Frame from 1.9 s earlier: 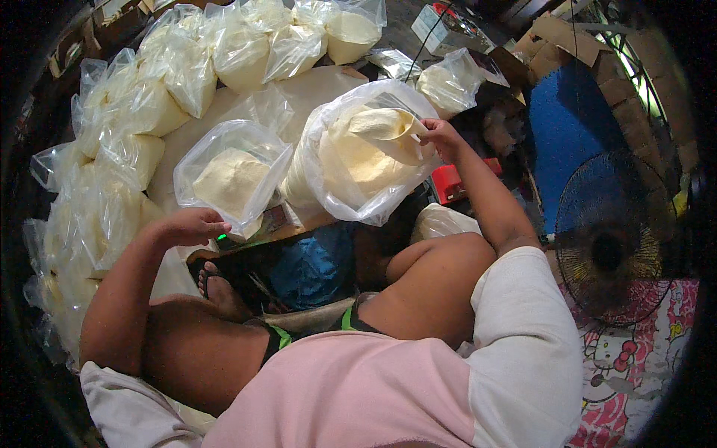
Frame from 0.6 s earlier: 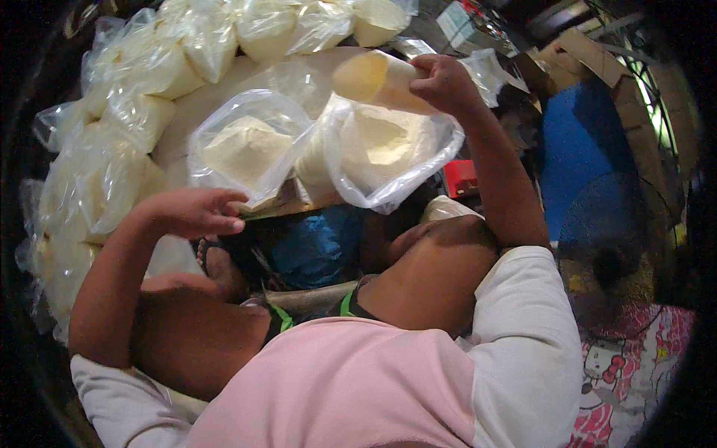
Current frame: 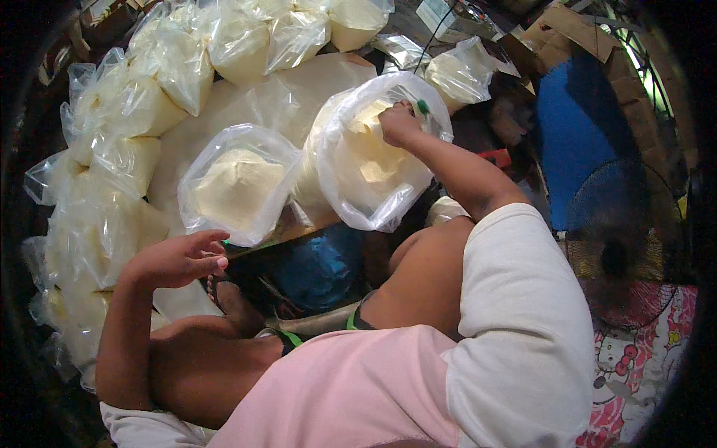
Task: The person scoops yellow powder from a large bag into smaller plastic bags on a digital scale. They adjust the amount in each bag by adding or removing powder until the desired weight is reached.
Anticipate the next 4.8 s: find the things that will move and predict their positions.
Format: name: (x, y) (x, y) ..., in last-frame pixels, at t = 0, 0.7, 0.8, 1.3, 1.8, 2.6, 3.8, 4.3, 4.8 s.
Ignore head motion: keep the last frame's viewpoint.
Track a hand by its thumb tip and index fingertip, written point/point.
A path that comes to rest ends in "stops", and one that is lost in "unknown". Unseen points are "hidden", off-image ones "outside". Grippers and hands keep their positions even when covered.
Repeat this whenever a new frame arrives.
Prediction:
plastic jug scoop with green cap: (381, 132) (387, 135) (396, 132) (404, 129) (256, 148) (391, 147) (391, 145) (403, 130) (256, 150)
left hand: (225, 261)/(226, 238) (223, 252)/(222, 233) (221, 256)/(219, 237) (221, 246)/(220, 229) (217, 241)/(213, 224) (210, 257)/(211, 233) (214, 237)/(213, 221) (213, 234)/(210, 219) (210, 233)/(204, 221)
right hand: (391, 129)/(390, 124) (397, 138)/(386, 128) (410, 137)/(398, 125) (437, 134)/(425, 123) (288, 151)/(274, 142) (417, 134)/(418, 128) (407, 150)/(396, 140) (434, 133)/(425, 123) (285, 146)/(271, 133)

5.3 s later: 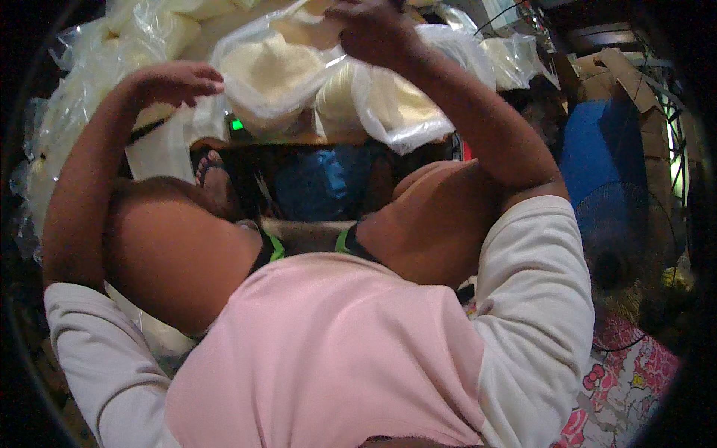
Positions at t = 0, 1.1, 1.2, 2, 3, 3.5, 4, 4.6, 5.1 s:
plastic jug scoop with green cap: (316, 25) (469, 63) (477, 59) (485, 63) (479, 63) (473, 61) (473, 60) (467, 66) (467, 64)
left hand: (222, 89)/(218, 85) (372, 197)/(371, 209) (372, 193)/(372, 208) (381, 189)/(384, 210) (394, 189)/(396, 207) (382, 188)/(384, 204) (384, 191)/(389, 204) (395, 194)/(398, 204) (387, 191)/(389, 205)
right hand: (349, 28)/(337, 13) (507, 90)/(500, 70) (507, 88)/(500, 70) (512, 95)/(505, 74) (507, 92)/(499, 71) (501, 92)/(494, 69) (501, 91)/(495, 70) (495, 94)/(489, 72) (493, 91)/(486, 69)

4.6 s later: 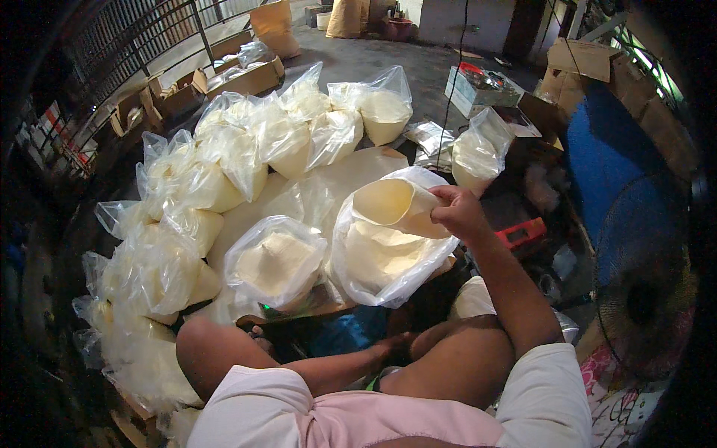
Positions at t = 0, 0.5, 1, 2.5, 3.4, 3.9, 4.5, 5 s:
left hand: (413, 332)/(423, 338) (402, 333)/(412, 343) (404, 332)/(413, 340) (407, 330)/(417, 337) (407, 334)/(418, 337) (400, 336)/(413, 336) (405, 330)/(419, 339) (397, 333)/(408, 343)

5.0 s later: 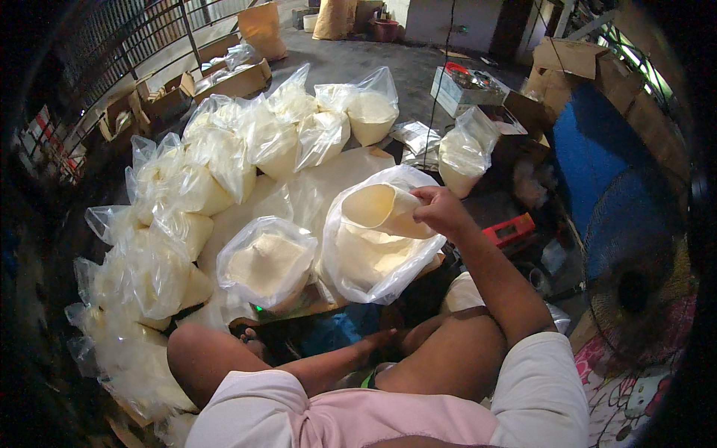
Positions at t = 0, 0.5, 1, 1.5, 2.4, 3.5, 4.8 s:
plastic jug scoop with green cap: (388, 209) (394, 210) (389, 211) (392, 206) (388, 217) (393, 224) (256, 229)
left hand: (393, 330)/(404, 340) (406, 333)/(414, 337) (401, 329)/(415, 336) (399, 329)/(413, 337) (260, 365)/(258, 339) (246, 336)/(252, 318) (246, 323)/(250, 315)
right hand: (417, 216)/(407, 198) (424, 218)/(413, 200) (415, 218)/(406, 203) (421, 212)/(412, 195) (403, 219)/(406, 215) (411, 226)/(402, 219) (271, 246)/(268, 239)

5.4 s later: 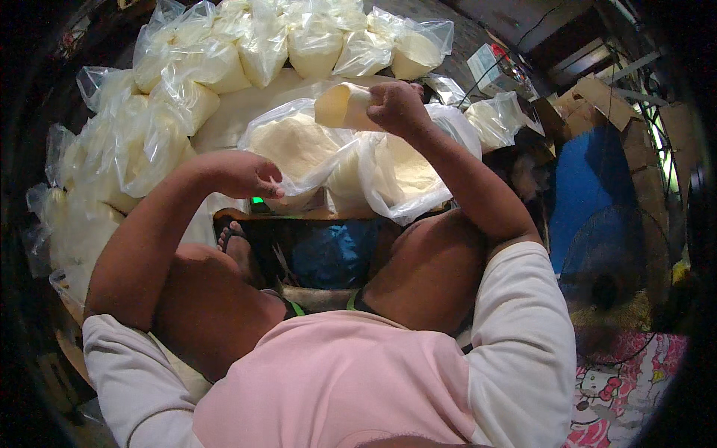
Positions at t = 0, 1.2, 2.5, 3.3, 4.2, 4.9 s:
plastic jug scoop with green cap: (352, 108) (332, 98) (329, 93) (337, 93) (336, 93) (344, 87)
left hand: (282, 194)/(276, 182) (320, 99)/(307, 70) (318, 105)/(305, 65) (320, 113)/(317, 65) (322, 119)/(321, 70) (314, 102)/(299, 47)
right hand: (376, 109)/(374, 103) (330, 92)/(328, 85) (332, 87)/(328, 79) (337, 83)/(336, 76) (340, 84)/(335, 77) (354, 78)/(344, 73)

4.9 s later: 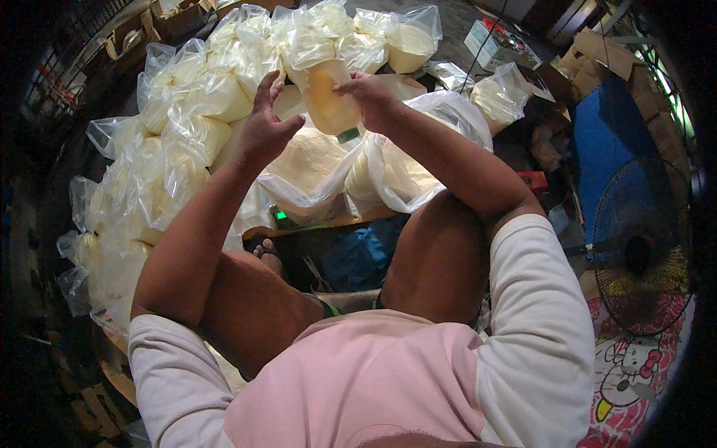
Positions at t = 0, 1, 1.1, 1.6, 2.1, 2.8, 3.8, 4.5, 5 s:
left hand: (302, 119)/(275, 72) (309, 127)/(290, 76) (309, 126)/(290, 77) (306, 125)/(288, 78) (309, 127)/(287, 81) (317, 124)/(301, 79) (318, 127)/(305, 80) (322, 123)/(301, 75) (325, 122)/(301, 86)
right hand: (335, 87)/(327, 83) (331, 90)/(322, 84) (331, 90)/(321, 85) (330, 90)/(319, 84) (325, 86)/(314, 83) (334, 89)/(329, 88) (332, 91)/(329, 88) (333, 89)/(327, 83) (325, 101)/(329, 88)

